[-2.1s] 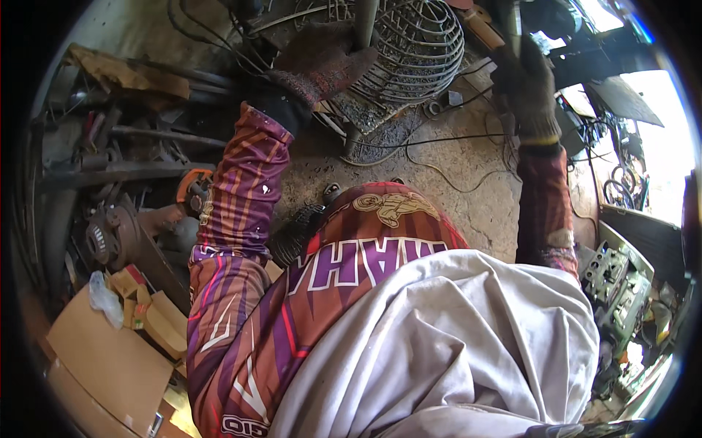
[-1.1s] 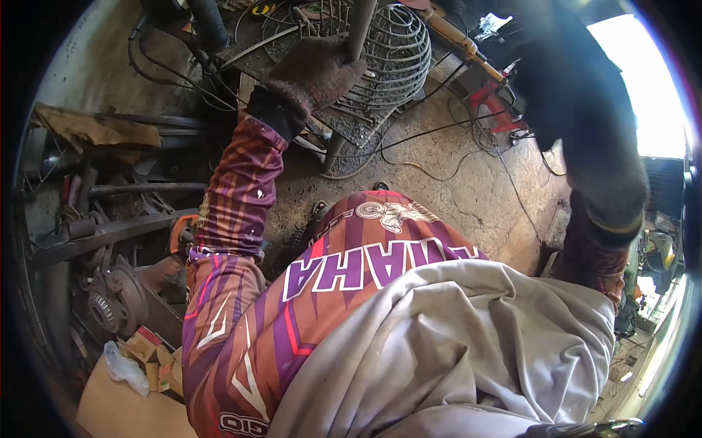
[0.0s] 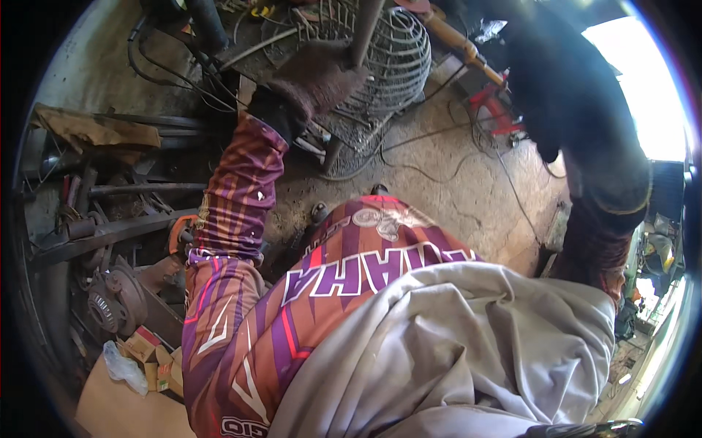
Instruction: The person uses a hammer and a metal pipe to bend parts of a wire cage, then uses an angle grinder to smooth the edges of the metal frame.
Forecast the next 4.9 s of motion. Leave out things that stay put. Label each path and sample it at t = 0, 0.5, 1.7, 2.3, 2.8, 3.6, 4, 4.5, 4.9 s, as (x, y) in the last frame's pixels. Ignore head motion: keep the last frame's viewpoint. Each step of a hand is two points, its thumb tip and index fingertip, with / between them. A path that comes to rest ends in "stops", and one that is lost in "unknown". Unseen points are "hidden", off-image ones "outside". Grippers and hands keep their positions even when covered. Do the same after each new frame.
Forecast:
domed wire cage: (382, 59) (382, 59) (382, 59) (382, 59) (412, 67) (549, 116) (550, 123) (527, 110) (547, 124)
silver metal pipe: (365, 27) (377, 32) (373, 37) (282, 50) (348, 46) (438, 49) (446, 74) (403, 90) (431, 94)
steel-handled hammer: hidden (605, 157) (585, 136) (451, 38) (440, 106) (511, 96) (512, 94) (504, 110) (513, 117)
left hand: (372, 75)/(366, 62) (376, 77)/(369, 62) (371, 77)/(364, 63) (303, 46)/(312, 48) (365, 52)/(364, 47) (440, 58)/(439, 46) (452, 108)/(442, 81) (420, 110)/(404, 87) (449, 122)/(435, 94)
right hand: (534, 55)/(508, 46) (616, 81)/(587, 69) (562, 70)/(539, 65) (439, 57)/(438, 55) (447, 76)/(438, 85) (523, 79)/(508, 62) (523, 72)/(511, 54) (509, 86)/(490, 78) (519, 89)/(501, 76)

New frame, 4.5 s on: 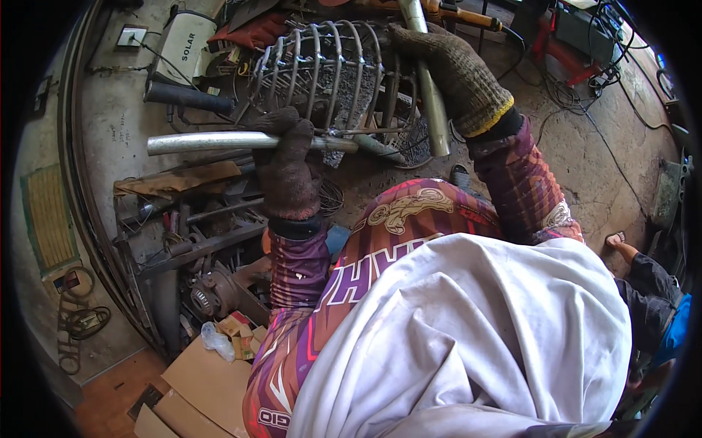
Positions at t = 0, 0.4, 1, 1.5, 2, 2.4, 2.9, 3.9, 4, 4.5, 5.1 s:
domed wire cage: (335, 79) (313, 100) (351, 86) (444, 77) (448, 99) (412, 154) (353, 113) (408, 112) (413, 101) (394, 113) (372, 117)
silver metal pipe: (254, 140) (257, 139) (249, 145) (339, 95) (321, 90) stops
steel-handled hammer: (422, 60) (429, 63) (446, 52) (484, 49) (467, 54) (361, 62) (477, 62) (469, 58) (505, 62) (481, 148) (522, 169)
left hand: (308, 128)/(286, 118) (317, 132)/(299, 113) (300, 149)/(289, 124) (311, 119)/(313, 105) (308, 94)/(294, 78) (354, 100)/(347, 66) (307, 151)/(296, 151) (401, 158)/(403, 137) (408, 152)/(408, 130) stops
right hand: (394, 32)/(383, 35) (402, 28)/(383, 27) (430, 13)/(401, 8) (461, 3)/outside outside (358, 15)/(346, 16) (471, 59)/(444, 53) (457, 80)/(454, 42) (476, 79)/(481, 44) (459, 177)/(467, 142) (460, 181)/(473, 141)

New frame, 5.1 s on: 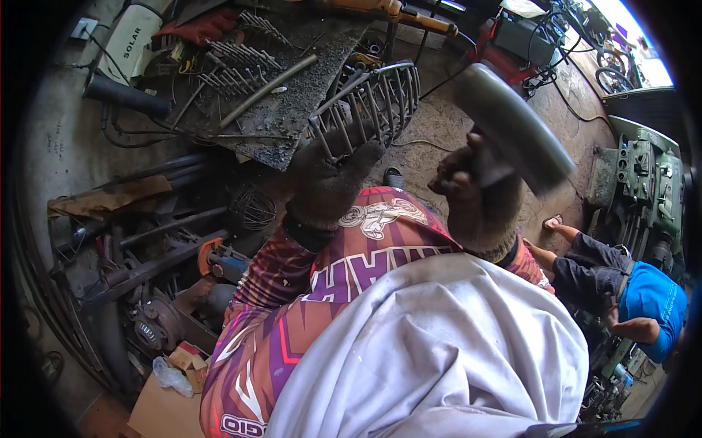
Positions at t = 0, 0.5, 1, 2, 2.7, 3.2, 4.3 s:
domed wire cage: (365, 107) (378, 105) (378, 105) (383, 131) (379, 139) (381, 141) (375, 143)
steel-handled hammer: (494, 162) (507, 140) (495, 137) (479, 100) (461, 103) (462, 104) (454, 104)
left hand: (376, 150)/(371, 129) (381, 143)/(381, 127) (381, 145)/(380, 129) (351, 160)/(359, 144) (352, 158)/(356, 141) (333, 143)/(357, 131) (340, 165)/(349, 137)
right hand: (434, 176)/(444, 138) (454, 154)/(469, 111) (445, 167)/(459, 124) (466, 107)/(461, 91) (454, 109)/(444, 102) (454, 110)/(444, 102) (443, 108)/(435, 96)

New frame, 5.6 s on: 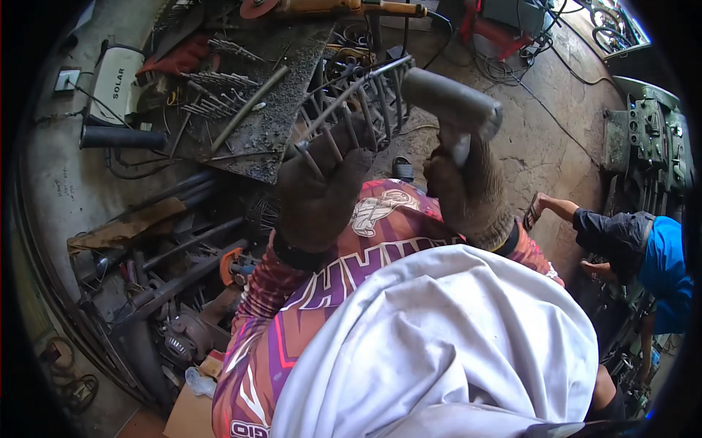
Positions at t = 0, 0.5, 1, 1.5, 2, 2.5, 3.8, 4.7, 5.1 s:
domed wire cage: (356, 109) (363, 131) (401, 97) (351, 91) (316, 95) (305, 90) (369, 130) (368, 137) (366, 128)
steel-handled hammer: (454, 140) (486, 87) (488, 112) (464, 95) (418, 142) (415, 142) (450, 85) (448, 99) (445, 101)
left hand: (350, 155)/(356, 125) (320, 170)/(329, 139) (391, 185)/(412, 163) (330, 144)/(312, 109) (280, 119)/(276, 102) (265, 117)/(264, 104) (290, 139)/(335, 120) (298, 140)/(336, 129) (307, 116)/(345, 112)
right hand: (429, 167)/(436, 134) (474, 89)/(465, 72) (484, 84)/(465, 87) (456, 74)/(456, 51) (408, 165)/(404, 134) (405, 162)/(405, 129) (431, 60)/(427, 66) (430, 77)/(424, 80) (429, 77)/(421, 82)

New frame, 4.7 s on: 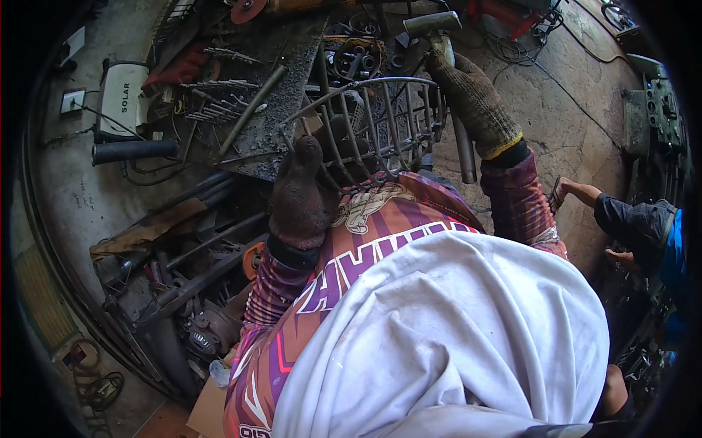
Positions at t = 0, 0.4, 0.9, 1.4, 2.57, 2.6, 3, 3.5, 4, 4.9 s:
domed wire cage: (367, 129) (365, 120) (368, 123) (368, 124) (342, 113) (343, 113) (344, 112) (334, 85) (306, 85) (250, 130)
steel-handled hammer: (451, 83) (449, 85) (451, 89) (449, 87) (443, 83) (442, 83) (444, 89) (443, 84) (417, 74) (405, 102)
left hand: (293, 139)/(334, 124) (298, 115)/(339, 106) (302, 112)/(343, 106) (297, 115)/(340, 107) (248, 115)/(282, 101) (248, 114)/(284, 100) (252, 103)/(284, 95) (238, 104)/(254, 83) (256, 133)/(245, 114) (175, 154)/(186, 156)
right hand: (428, 61)/(425, 65) (428, 61)/(422, 67) (433, 68)/(427, 69) (431, 66)/(424, 69) (428, 60)/(412, 58) (427, 61)/(411, 59) (430, 68)/(415, 62) (432, 51)/(419, 59) (409, 41)/(396, 52) (381, 99)/(383, 91)

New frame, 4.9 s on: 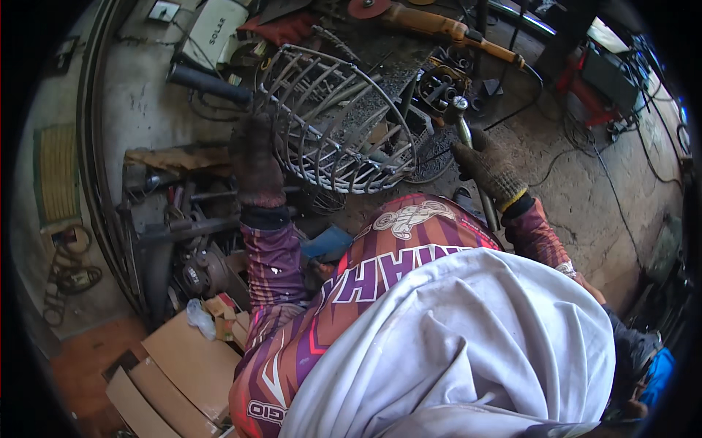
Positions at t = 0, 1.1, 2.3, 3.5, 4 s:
domed wire cage: (335, 123) (309, 118) (342, 119) (319, 127) (319, 127)
steel-handled hammer: (472, 153) (406, 69) (406, 69) (406, 69) hidden
orange angle grinder: (428, 24) (428, 24) (436, 51) (464, 76) (460, 83)
left hand: (261, 115)/(269, 120) (267, 87)/(276, 91) (349, 79)/(319, 74) (512, 126)/(471, 78) (516, 108)/(482, 86)
right hand: (453, 143)/(457, 135) (405, 127)/(396, 116) (477, 84)/(473, 88) (513, 188)/(506, 163) (522, 164)/(512, 147)

